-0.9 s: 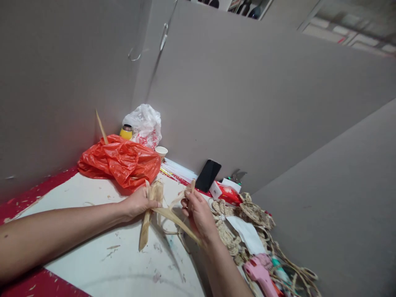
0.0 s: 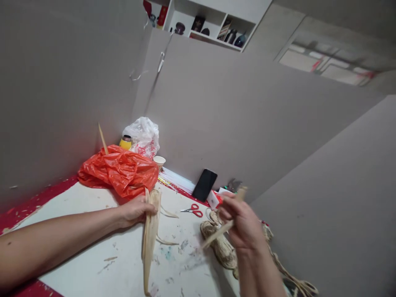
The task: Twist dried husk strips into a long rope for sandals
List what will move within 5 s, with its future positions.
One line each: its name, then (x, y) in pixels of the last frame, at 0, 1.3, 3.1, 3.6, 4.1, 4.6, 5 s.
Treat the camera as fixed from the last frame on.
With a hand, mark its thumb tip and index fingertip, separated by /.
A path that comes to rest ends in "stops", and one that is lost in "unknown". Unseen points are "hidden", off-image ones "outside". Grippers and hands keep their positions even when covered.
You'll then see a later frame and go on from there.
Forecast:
wide dried corn husk: hidden (152, 240) hidden (117, 198) stops
thin dried husk strips: (223, 228) (178, 243) (236, 218) (193, 213) (176, 217) (172, 220) (170, 221)
right hand: (222, 198)/(225, 198) (164, 212)/(170, 217) (249, 196)/(248, 202) (191, 203)/(194, 210) (178, 205)/(178, 222) (172, 210)/(175, 227) (172, 212)/(173, 230)

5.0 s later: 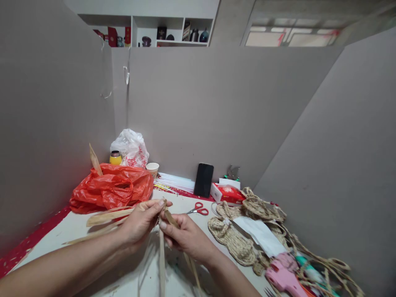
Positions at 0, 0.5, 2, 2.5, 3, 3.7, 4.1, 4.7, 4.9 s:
thin dried husk strips: (163, 233) (169, 218) (168, 217) (164, 210) (163, 206) (164, 203) (167, 206) (167, 209) (167, 211)
left hand: (165, 202)/(168, 210) (170, 210)/(167, 222) (170, 212)/(164, 218) (165, 211)/(163, 212) (163, 201)/(161, 209) (161, 201)/(162, 209) (163, 203)/(161, 210) (168, 209)/(168, 217) (168, 208)/(166, 220)
right hand: (161, 223)/(169, 242) (167, 216)/(165, 208) (171, 209)/(177, 219) (170, 215)/(168, 225) (172, 207)/(173, 223) (173, 206)/(169, 208) (191, 195)/(189, 195) (168, 209)/(174, 213) (166, 211)/(173, 218)

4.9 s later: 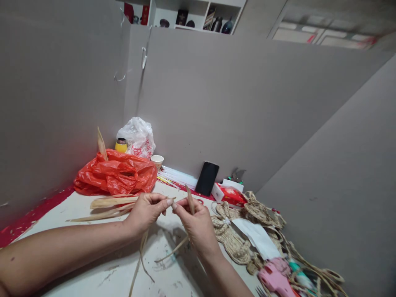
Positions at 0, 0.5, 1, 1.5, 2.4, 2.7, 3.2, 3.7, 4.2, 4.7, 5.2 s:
thin dried husk strips: (173, 202) (173, 203) (174, 205) (174, 208) (174, 229) (174, 234) (175, 223) (171, 210) (169, 211) (175, 212) (173, 225)
left hand: (174, 200)/(171, 211) (169, 193)/(164, 202) (171, 196)/(167, 206) (173, 199)/(167, 207) (179, 222)/(168, 228) (172, 226)/(170, 233) (177, 207)/(171, 216) (170, 195)/(166, 204) (168, 192)/(163, 201) (169, 197)/(169, 203) (173, 202)/(172, 208)
right hand: (172, 203)/(177, 209) (193, 190)/(186, 198) (189, 195)/(189, 195) (183, 202)/(181, 196) (177, 208)/(182, 214) (177, 216)/(178, 227) (184, 197)/(182, 214) (177, 200)/(180, 211) (178, 212)/(178, 215) (174, 200)/(179, 209) (170, 203)/(174, 211)

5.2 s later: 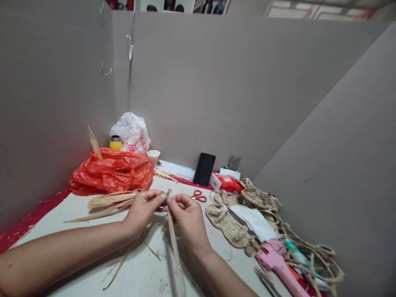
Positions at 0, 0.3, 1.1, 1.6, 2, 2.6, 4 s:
thin dried husk strips: (170, 218) (167, 219) (170, 205) (171, 204) (167, 219) (159, 216) (173, 218)
left hand: (169, 196)/(169, 202) (168, 195)/(168, 202) (169, 194)/(166, 207) (169, 199)/(171, 209) (168, 203)/(170, 211) (166, 201)/(169, 210) (170, 196)/(167, 206)
right hand: (166, 196)/(171, 204) (166, 201)/(164, 206) (167, 197)/(166, 212) (169, 198)/(170, 213) (169, 203)/(168, 216) (166, 203)/(171, 213) (166, 203)/(172, 212)

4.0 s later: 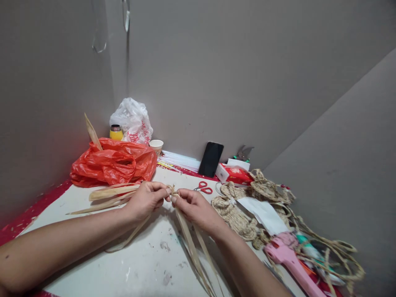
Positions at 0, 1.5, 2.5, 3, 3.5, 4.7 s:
thin dried husk strips: (177, 213) (173, 213) (155, 223) (156, 218) (155, 218) (157, 222)
left hand: (174, 190)/(170, 200) (173, 190)/(169, 197) (175, 198)/(169, 206) (177, 200)/(172, 203) (174, 192)/(171, 201) (178, 199)/(173, 208)
right hand: (169, 197)/(176, 207) (174, 192)/(175, 198) (174, 194)/(174, 197) (175, 192)/(175, 199) (179, 190)/(175, 184) (178, 201)/(174, 196)

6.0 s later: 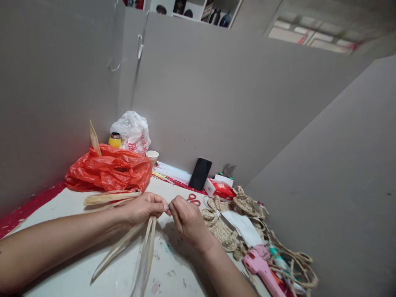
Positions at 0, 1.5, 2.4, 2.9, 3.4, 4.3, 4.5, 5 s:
pink hot glue gun: (259, 266) (259, 266) (259, 266) (259, 266) (259, 266) (259, 266) (260, 261) outside
left hand: (171, 206)/(168, 215) (169, 200)/(164, 208) (158, 206)/(157, 210) (161, 211)/(157, 215) (165, 212)/(158, 215) (167, 213)/(162, 212) (166, 211)/(160, 212) (163, 210)/(158, 212)
right hand: (170, 206)/(169, 216) (168, 204)/(168, 210) (202, 189)/(203, 187) (379, 295)/(383, 289) outside outside/(309, 286) (282, 291)/(275, 262) outside

